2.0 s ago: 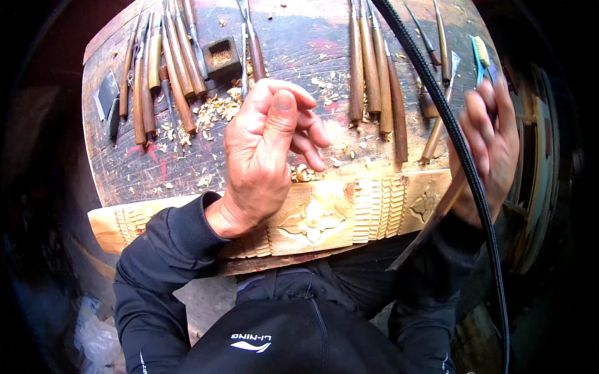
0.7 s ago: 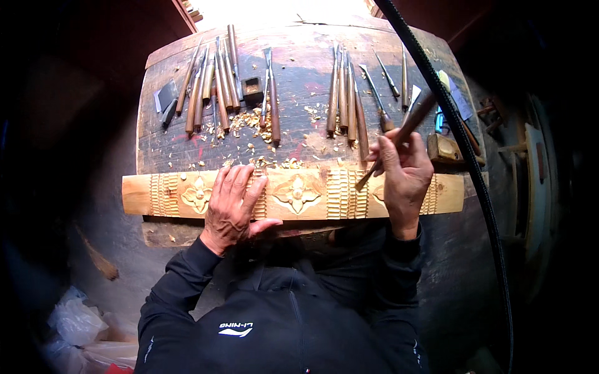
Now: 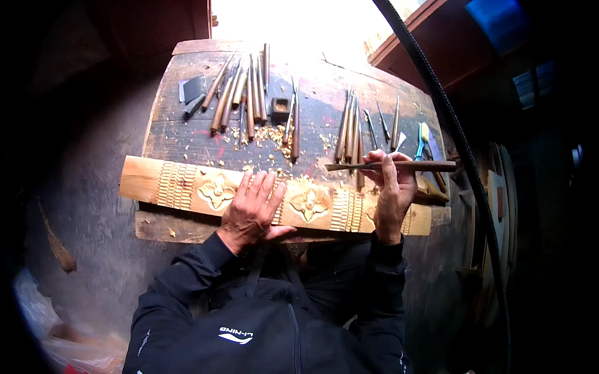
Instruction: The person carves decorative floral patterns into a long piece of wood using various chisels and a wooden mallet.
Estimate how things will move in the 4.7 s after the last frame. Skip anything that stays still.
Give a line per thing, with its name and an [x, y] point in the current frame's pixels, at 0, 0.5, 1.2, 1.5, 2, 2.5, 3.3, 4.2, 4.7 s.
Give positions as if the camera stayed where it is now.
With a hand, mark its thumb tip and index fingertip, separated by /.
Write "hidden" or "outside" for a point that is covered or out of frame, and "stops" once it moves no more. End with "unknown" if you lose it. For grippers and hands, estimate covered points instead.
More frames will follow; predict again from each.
wide flat-bladed chisel with brown wooden handle: [393, 165] [337, 83] [365, 144] [242, 216] [238, 203] [237, 203] [236, 202] [244, 199] [241, 199]
left hand: [292, 228]/[281, 184] [295, 225]/[288, 194] [289, 238]/[283, 217] [148, 173]/[201, 182] [155, 147]/[197, 172] [154, 153]/[196, 171] [115, 119]/[178, 128] [148, 132]/[200, 154] [122, 125]/[182, 136]
right hand: [387, 158]/[385, 155] [324, 78]/[322, 77] [347, 149]/[353, 139] [224, 225]/[238, 202] [222, 202]/[221, 186] [218, 202]/[221, 188] [222, 199]/[224, 185] [228, 200]/[230, 184] [228, 199]/[229, 183]

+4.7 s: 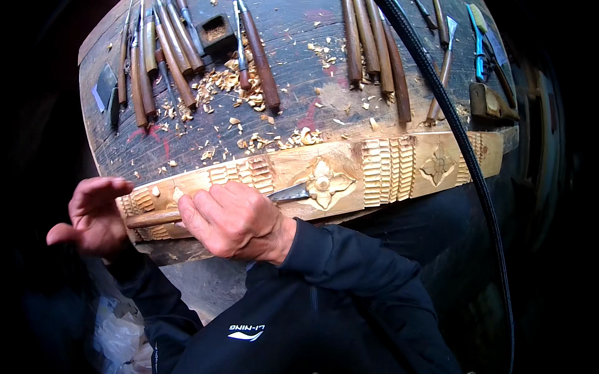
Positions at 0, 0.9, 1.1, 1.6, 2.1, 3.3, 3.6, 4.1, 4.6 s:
left hand: [50, 242]/[106, 179] [82, 247]/[149, 181] [65, 243]/[133, 182] [58, 235]/[137, 195] [44, 233]/[135, 187] [52, 264]/[148, 214] [35, 258]/[122, 202] [45, 267]/[136, 212] [26, 271]/[82, 196]
right hand: [201, 215]/[191, 198] [202, 218]/[195, 199] [203, 217]/[194, 197] [196, 222]/[185, 203] stops

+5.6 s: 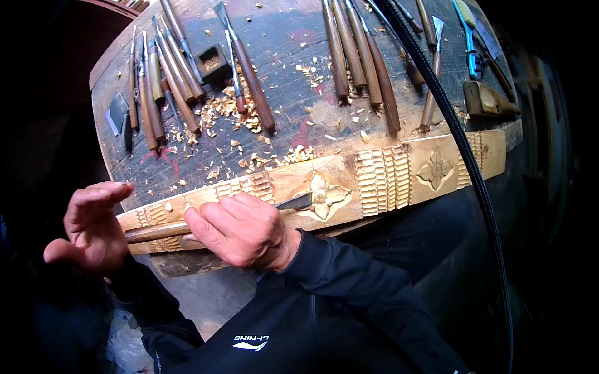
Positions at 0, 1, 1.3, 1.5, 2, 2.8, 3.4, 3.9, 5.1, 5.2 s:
wide flat-bladed chisel with brown wooden handle: [217, 222] [282, 272] [286, 268] [285, 261] [274, 247] [238, 236] [234, 233] [234, 229] [242, 228] [243, 226]
long wooden plank with carved flowers: [320, 194] [294, 198] [310, 196] [322, 194] [329, 195] stops
left hand: [48, 265]/[103, 192] [241, 231]/[207, 180] [256, 231]/[222, 181] [265, 244]/[231, 185] [152, 298]/[215, 237] [166, 310]/[209, 245] [152, 302]/[206, 237] [141, 287]/[199, 227] [117, 245]/[175, 231] [119, 245]/[175, 231]
right hand: [202, 232]/[191, 208] [266, 290]/[254, 278] [266, 287]/[257, 275] [263, 275]/[257, 265] [244, 259]/[236, 243] [203, 254]/[212, 247] [201, 251]/[209, 243] [198, 242]/[205, 236] [205, 240]/[205, 224] [207, 240]/[208, 225]

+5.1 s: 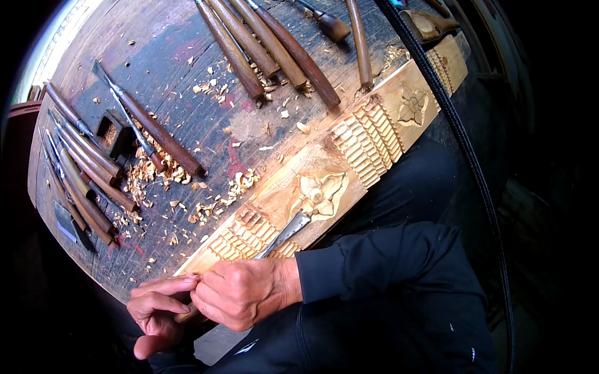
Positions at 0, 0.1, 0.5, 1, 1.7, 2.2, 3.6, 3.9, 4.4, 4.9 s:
left hand: [142, 362]/[182, 310] [143, 361]/[183, 310] outside/[188, 311] [176, 343]/[187, 319] [134, 365]/[175, 315] outside/[232, 305] [155, 368]/[197, 312] [142, 361]/[191, 317] [140, 357]/[187, 319] [142, 359]/[185, 322]
right hand: [216, 302]/[206, 287] [218, 302]/[209, 287] [213, 310]/[214, 300] [211, 306]/[210, 298] [221, 300]/[218, 289] [230, 313]/[226, 301] [224, 308]/[220, 296] stops

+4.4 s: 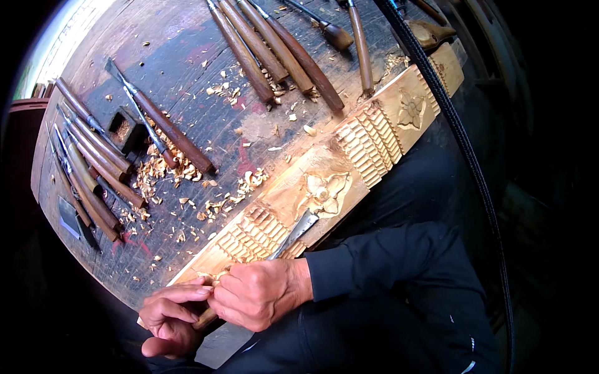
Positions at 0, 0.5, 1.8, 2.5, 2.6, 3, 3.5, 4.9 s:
wide flat-bladed chisel with brown wooden handle: [256, 274] [254, 276] [299, 306] [253, 289] [243, 282] [234, 279] [231, 279] [236, 266]
left hand: [143, 355]/[192, 318] [145, 358]/[190, 322] [189, 330]/[197, 295] [133, 345]/[174, 306] [128, 346]/[168, 312] [126, 353]/[159, 320] [120, 355]/[160, 328] [117, 295]/[163, 310]
right hand: [233, 306]/[226, 293] [233, 306]/[226, 297] [276, 342]/[259, 334] [227, 325]/[206, 314] [217, 321]/[195, 308] [208, 314]/[192, 299] [206, 314]/[194, 299] [203, 300]/[206, 291]

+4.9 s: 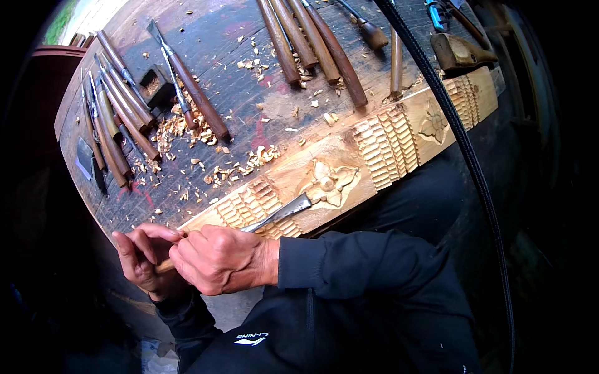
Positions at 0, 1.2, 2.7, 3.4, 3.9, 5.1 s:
left hand: [113, 235]/[152, 260] [105, 277]/[159, 264] [99, 278]/[147, 276] [94, 252]/[145, 256] [94, 237]/[147, 254] [101, 283]/[148, 272]
right hand: [193, 260]/[198, 252] [200, 261]/[206, 252] [196, 271]/[204, 265] [190, 260]/[190, 246] [191, 257]/[189, 242] [193, 268]/[182, 252]

